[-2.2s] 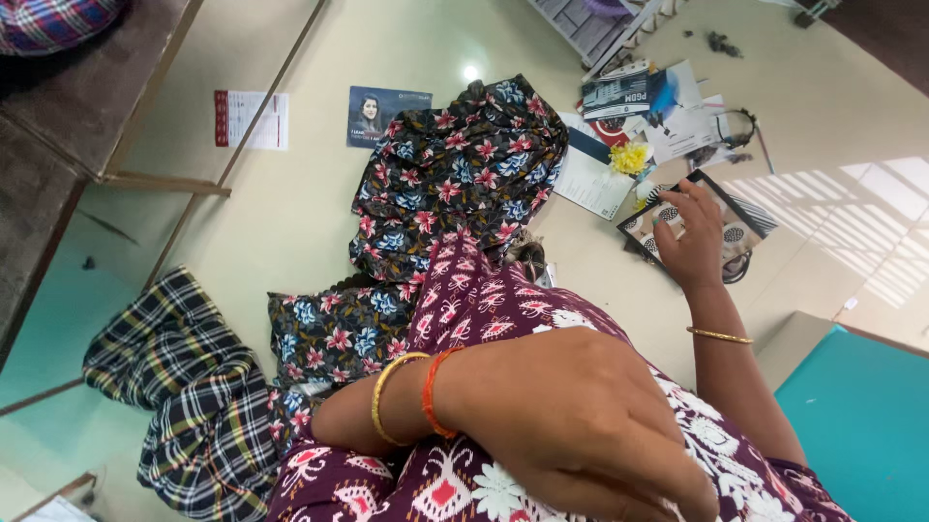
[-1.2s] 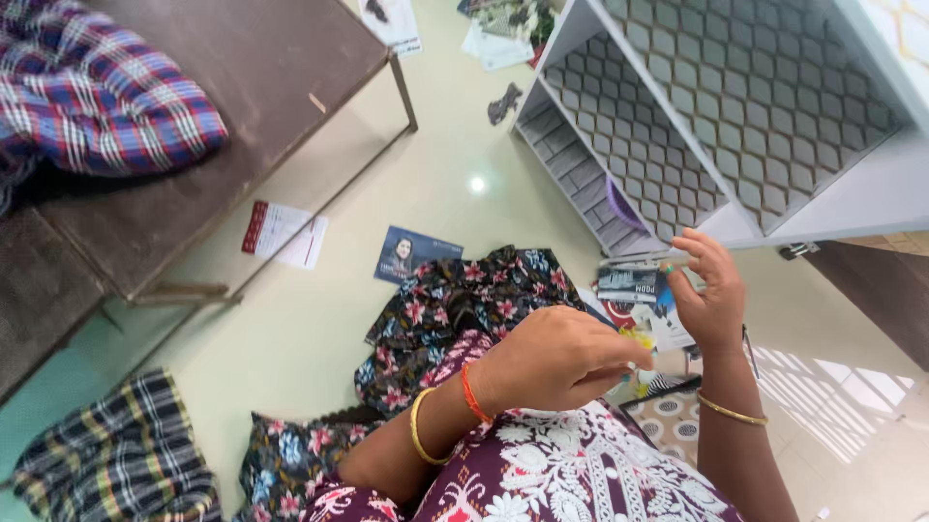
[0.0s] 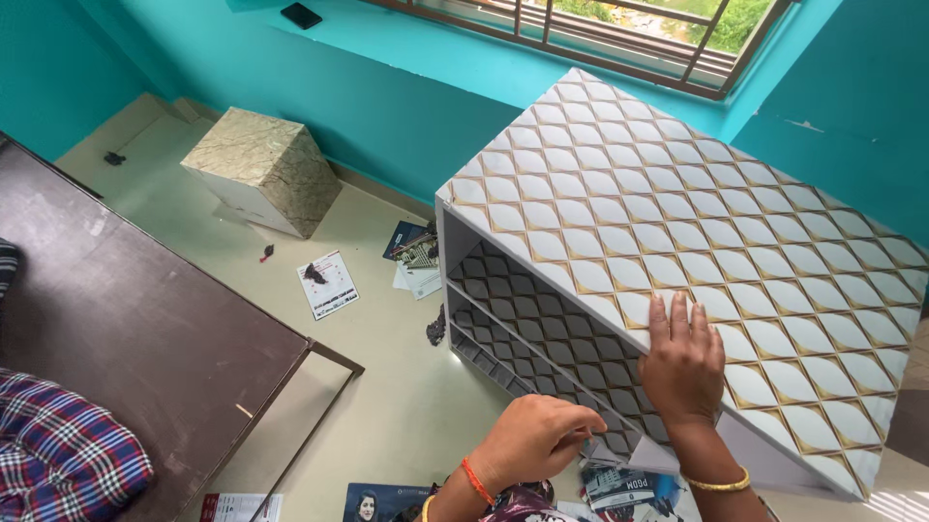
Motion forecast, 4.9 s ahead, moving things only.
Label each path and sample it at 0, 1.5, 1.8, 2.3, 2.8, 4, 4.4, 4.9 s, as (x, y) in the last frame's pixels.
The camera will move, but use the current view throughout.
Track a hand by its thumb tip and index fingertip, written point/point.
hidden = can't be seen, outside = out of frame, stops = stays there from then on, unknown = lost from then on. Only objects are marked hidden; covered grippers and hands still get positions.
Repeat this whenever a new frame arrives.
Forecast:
left hand: (579, 438)/(598, 429) (529, 222)/(547, 207) (529, 216)/(547, 201) (522, 212)/(542, 195) (507, 225)/(525, 206) (504, 177)/(468, 184) (499, 180)/(464, 191) (477, 196)/(446, 212)
right hand: (656, 348)/(659, 301) (682, 357)/(710, 351) (630, 336)/(653, 285) (612, 286)/(600, 240) (601, 299)/(576, 254) (552, 285)/(564, 227) (545, 260)/(533, 212) (538, 273)/(521, 226)

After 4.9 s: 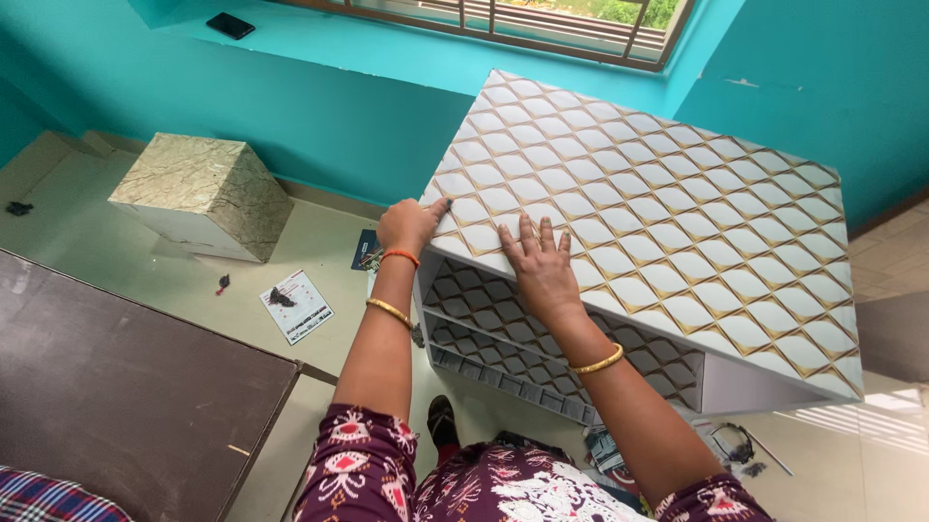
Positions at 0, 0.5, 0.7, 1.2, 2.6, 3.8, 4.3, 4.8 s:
left hand: (449, 201)/(419, 222) (440, 205)/(413, 188) (516, 238)/(493, 204) (633, 302)/(654, 264) (612, 293)/(642, 262) (499, 231)/(498, 197) (515, 254)/(508, 206) (496, 253)/(510, 228)
right hand: (527, 267)/(502, 224) (606, 310)/(608, 270) (762, 322)/(772, 303) (852, 364)/(873, 359) (849, 373)/(833, 348) (871, 391)/(866, 369) (604, 306)/(619, 290) (528, 270)/(522, 228)

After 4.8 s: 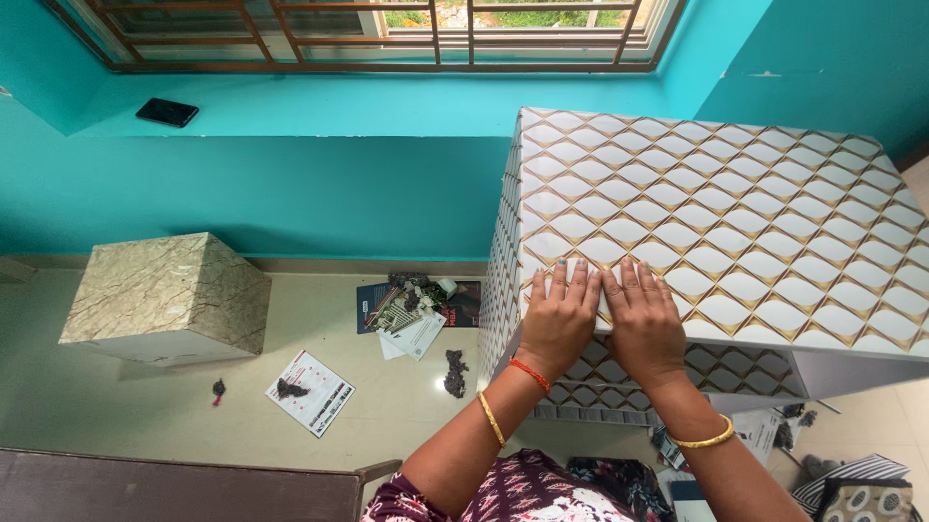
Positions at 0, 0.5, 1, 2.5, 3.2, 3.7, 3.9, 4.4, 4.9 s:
left hand: (588, 301)/(595, 271) (579, 297)/(589, 268) (555, 287)/(571, 261) (687, 322)/(695, 275) (726, 297)/(750, 268) (732, 293)/(754, 267) (735, 298)/(758, 270) (738, 320)/(761, 286) (738, 318)/(764, 287)
right hand: (622, 309)/(607, 267) (615, 303)/(601, 264) (589, 287)/(585, 256) (763, 324)/(733, 281) (779, 306)/(766, 270) (784, 297)/(771, 266) (785, 307)/(772, 271) (785, 313)/(772, 281) (814, 331)/(792, 289)

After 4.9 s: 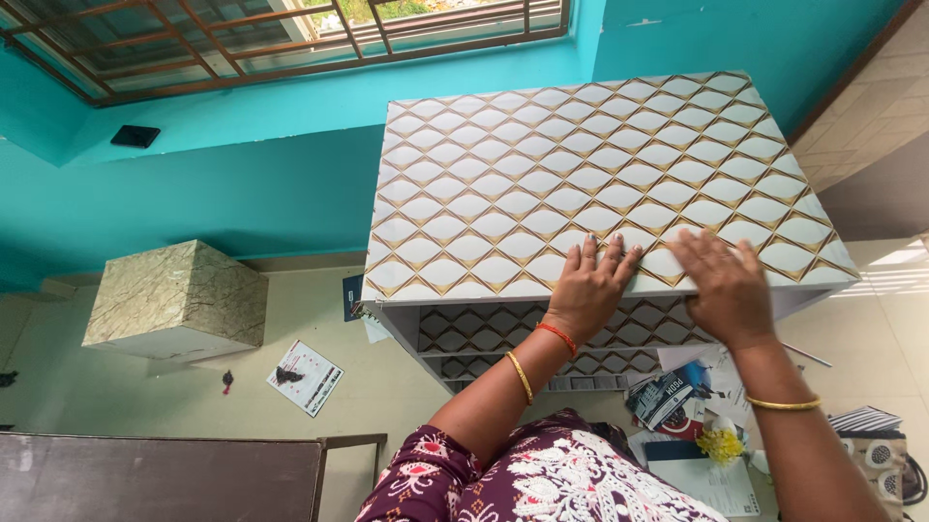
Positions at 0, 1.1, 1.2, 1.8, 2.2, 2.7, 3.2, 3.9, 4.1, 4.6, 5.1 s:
left hand: (616, 276)/(637, 243) (745, 259)/(753, 225) (746, 264)/(755, 230) (756, 271)/(764, 239) (756, 294)/(771, 260) (769, 309)/(783, 274) (762, 308)/(777, 272) (714, 312)/(739, 271) (634, 332)/(654, 258) (525, 285)/(531, 269) (521, 251)/(523, 242)
right hand: (702, 282)/(673, 243) (783, 252)/(792, 240) (786, 252)/(795, 242) (804, 274)/(806, 243) (806, 318)/(810, 263) (811, 320)/(820, 284) (813, 316)/(815, 290) (773, 294)/(793, 281) (758, 306)/(788, 294) (757, 333)/(807, 306) (779, 288)/(804, 277)

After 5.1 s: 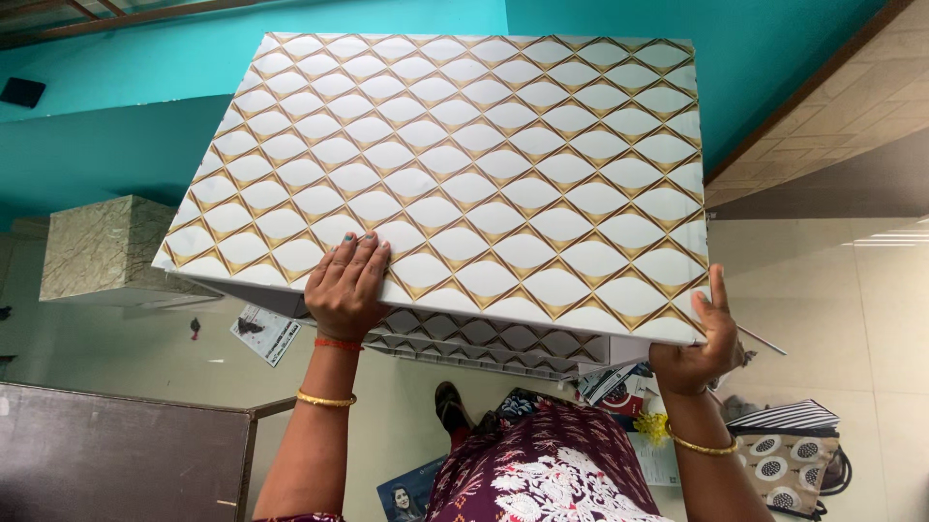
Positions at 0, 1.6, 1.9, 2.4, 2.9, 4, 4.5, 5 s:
left hand: (378, 253)/(384, 241) (380, 230)/(387, 215) (383, 247)/(386, 239) (424, 262)/(425, 240) (520, 255)/(512, 217) (341, 238)/(352, 204) (338, 260)/(357, 213) (367, 235)/(395, 209)
right hand: (667, 310)/(700, 299) (661, 284)/(688, 269) (658, 312)/(694, 301) unknown

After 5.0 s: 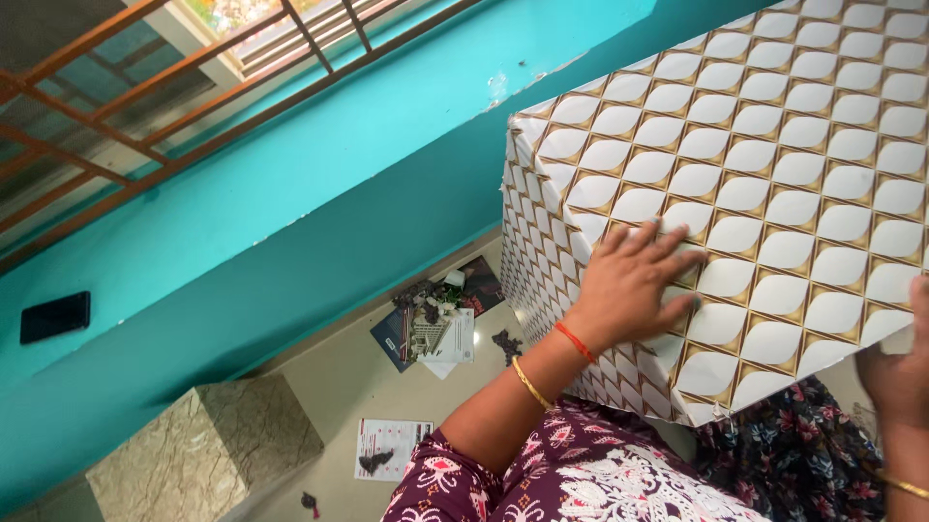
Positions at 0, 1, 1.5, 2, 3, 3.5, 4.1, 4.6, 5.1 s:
white shelf cabinet with gold diamond pattern: (733, 210) (733, 210) (733, 210) (733, 210) (733, 210) (733, 210) (733, 210) (733, 210) (761, 203)
left hand: (696, 300)/(704, 255) (657, 245)/(666, 206) (652, 241)/(670, 206) (663, 255)/(686, 221) (617, 203)/(643, 178) (598, 189)/(617, 176) (585, 171)/(603, 162) (589, 174)/(608, 161) (597, 93)/(612, 88)
right hand: (860, 324)/(912, 295) (718, 376)/(720, 357) (775, 353)/(769, 345) (733, 387)/(772, 358) (647, 318)/(700, 296) (676, 348)/(686, 338) (702, 369)/(700, 365) (686, 383)/(688, 382) (620, 314)/(631, 310)

